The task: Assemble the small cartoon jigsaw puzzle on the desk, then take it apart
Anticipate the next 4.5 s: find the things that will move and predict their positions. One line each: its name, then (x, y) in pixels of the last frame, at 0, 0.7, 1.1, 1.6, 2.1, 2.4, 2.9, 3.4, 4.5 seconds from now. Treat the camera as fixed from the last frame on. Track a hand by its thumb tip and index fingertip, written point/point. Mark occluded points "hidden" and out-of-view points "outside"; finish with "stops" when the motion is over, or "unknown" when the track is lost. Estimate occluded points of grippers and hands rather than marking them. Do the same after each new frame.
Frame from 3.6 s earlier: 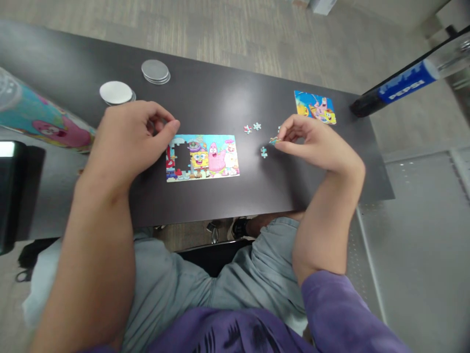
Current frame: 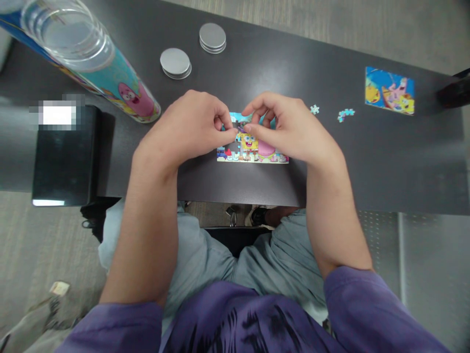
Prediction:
blue puzzle piece: (350, 112) (350, 112) (350, 112) (347, 113) (333, 112) (324, 111) stops
turquoise puzzle piece: (342, 116) (342, 116) (342, 116) (342, 116) (340, 116) (326, 121) (326, 121) (319, 123) (317, 126)
left hand: (230, 133)/(225, 137) (238, 134)/(228, 136) (235, 134)/(227, 135) (238, 134)/(222, 134) (242, 121)/(227, 126) (243, 119)/(228, 122) (241, 115)/(228, 121) (232, 117)/(226, 120) (239, 116)/(229, 121)
right hand: (242, 131)/(245, 122) (255, 125)/(250, 115) (356, 77)/(360, 59) (339, 123)/(348, 113) (332, 121)/(344, 115) (320, 121)/(332, 114) (321, 128)/(330, 119) (313, 131)/(324, 129) (322, 122)/(323, 110)

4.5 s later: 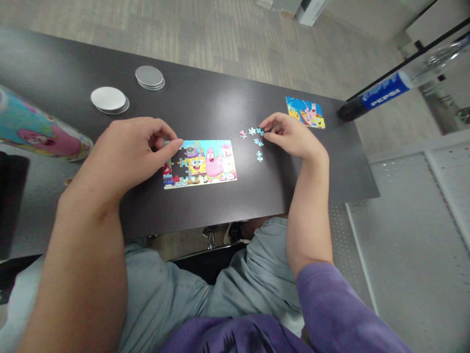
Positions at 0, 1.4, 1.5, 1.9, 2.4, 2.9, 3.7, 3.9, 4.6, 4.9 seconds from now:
blue puzzle piece: (261, 131) (258, 134) (259, 131) (186, 158) (177, 168) (181, 164) hidden hidden hidden hidden
left hand: (181, 143)/(176, 148) (175, 145)/(175, 146) (175, 143)/(174, 146) (176, 144)/(175, 148) (169, 142)/(171, 144) (169, 147)/(172, 145) (185, 157)/(177, 154) (172, 141)/(173, 146) (174, 136)/(168, 145) (173, 136)/(169, 145)
right hand: (264, 140)/(261, 130) (255, 144)/(262, 132) (253, 142)/(260, 128) (187, 166)/(191, 163) (175, 174)/(182, 171) (181, 167)/(186, 161) (243, 139)/(246, 131) (243, 139)/(246, 135) (244, 137)/(245, 134) (237, 141)/(241, 137)

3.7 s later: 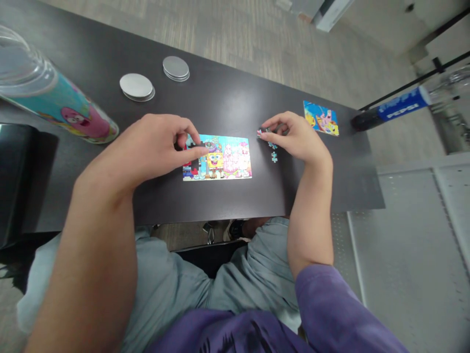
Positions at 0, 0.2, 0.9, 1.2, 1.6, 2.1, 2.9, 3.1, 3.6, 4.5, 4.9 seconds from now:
red and white puzzle piece: (260, 131) (259, 133) (258, 133) (255, 135) (255, 135) (253, 139) (242, 133) (216, 142) (194, 150) (183, 163) (183, 158)
left hand: (204, 151)/(195, 147) (194, 133)/(193, 138) (197, 128)/(189, 137) (197, 129)/(190, 137) (192, 129)/(189, 136) (196, 128)/(187, 138) (200, 128)/(189, 138) (197, 128)/(189, 137) (192, 127)/(187, 134) (184, 128)/(190, 128) (184, 127)/(191, 128)
right hand: (259, 138)/(263, 131) (258, 139)/(262, 134) (260, 136)/(262, 134) (253, 139)/(257, 136) (259, 140)/(259, 137) (251, 144)/(257, 137) (235, 141)/(236, 124) (215, 153)/(219, 140) (196, 158)/(197, 143) (182, 167)/(195, 162) (189, 166)/(194, 151)

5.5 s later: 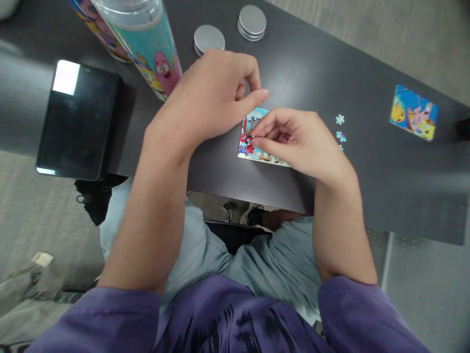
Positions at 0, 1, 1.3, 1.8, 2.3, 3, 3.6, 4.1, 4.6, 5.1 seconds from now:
turquoise puzzle piece: hidden (343, 136) (343, 136) (343, 136) (343, 136) (346, 136) (341, 133) (331, 140) (335, 142) (334, 143)
left hand: (250, 98)/(254, 99) (249, 136)/(240, 124) (238, 149)/(232, 131) (248, 126)/(231, 128) (244, 109)/(234, 118) (245, 113)/(228, 119) (248, 112)/(230, 119) (250, 111)/(232, 119) stops
right hand: (251, 146)/(254, 142) (327, 89)/(332, 93) (260, 142)/(269, 95) (324, 127)/(337, 121) (329, 123)/(336, 114) (330, 148)/(349, 144) (331, 139)/(344, 137) (330, 144)/(333, 136) (328, 146)/(337, 140) (324, 149)/(339, 144)

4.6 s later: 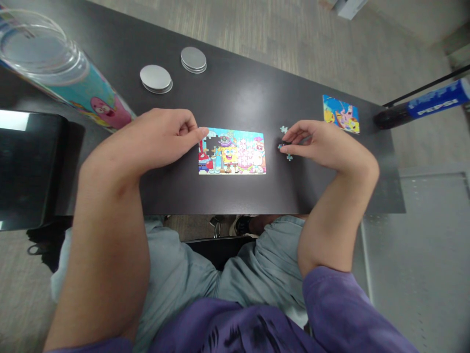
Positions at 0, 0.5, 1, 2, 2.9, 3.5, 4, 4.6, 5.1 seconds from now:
turquoise puzzle piece: (281, 147) (280, 148) (227, 132) (214, 139) hidden hidden hidden hidden hidden
teal puzzle piece: (289, 157) (289, 157) (289, 157) (289, 157) (289, 157) (291, 155) (265, 134) (208, 141) (207, 149)
left hand: (204, 133)/(194, 140) (202, 131)/(192, 141) (204, 136)/(196, 138) (211, 153)/(198, 141) (216, 132)/(199, 134) (224, 134)/(205, 131) (216, 128)/(197, 133) (203, 138)/(197, 139) (199, 142)/(197, 138)
right hand: (279, 151)/(285, 145) (276, 154)/(286, 148) (222, 144)/(230, 140) (209, 144)/(213, 143) (295, 120)/(292, 117) (278, 159)/(290, 154) (262, 137)/(271, 133) (208, 144)/(209, 147) (207, 144)/(206, 142)

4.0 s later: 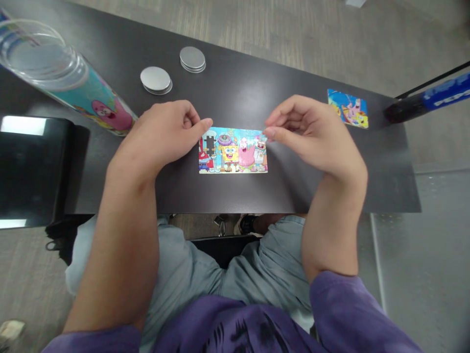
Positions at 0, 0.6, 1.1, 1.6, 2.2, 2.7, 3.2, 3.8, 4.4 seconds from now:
teal puzzle piece: (264, 131) (208, 141) (207, 148) hidden hidden hidden hidden hidden hidden
pale green puzzle piece: (286, 126) (286, 126) (286, 126) (286, 126) (283, 126) (281, 129) (255, 126) (219, 135) (215, 143)
left hand: (216, 127)/(197, 132) (203, 138)/(198, 138) (200, 141)/(198, 137) (216, 150)/(202, 139) (207, 133)/(201, 135) (201, 132)/(197, 136) (202, 138)/(195, 137) (199, 141)/(202, 139) (204, 142)/(206, 140)
right hand: (262, 134)/(271, 130) (208, 144)/(209, 147) (207, 143)/(206, 141) (278, 111)/(275, 108) (285, 128)/(286, 125) (283, 137)/(287, 132) (256, 127)/(259, 123) (224, 138)/(222, 137) (214, 145)/(210, 131)

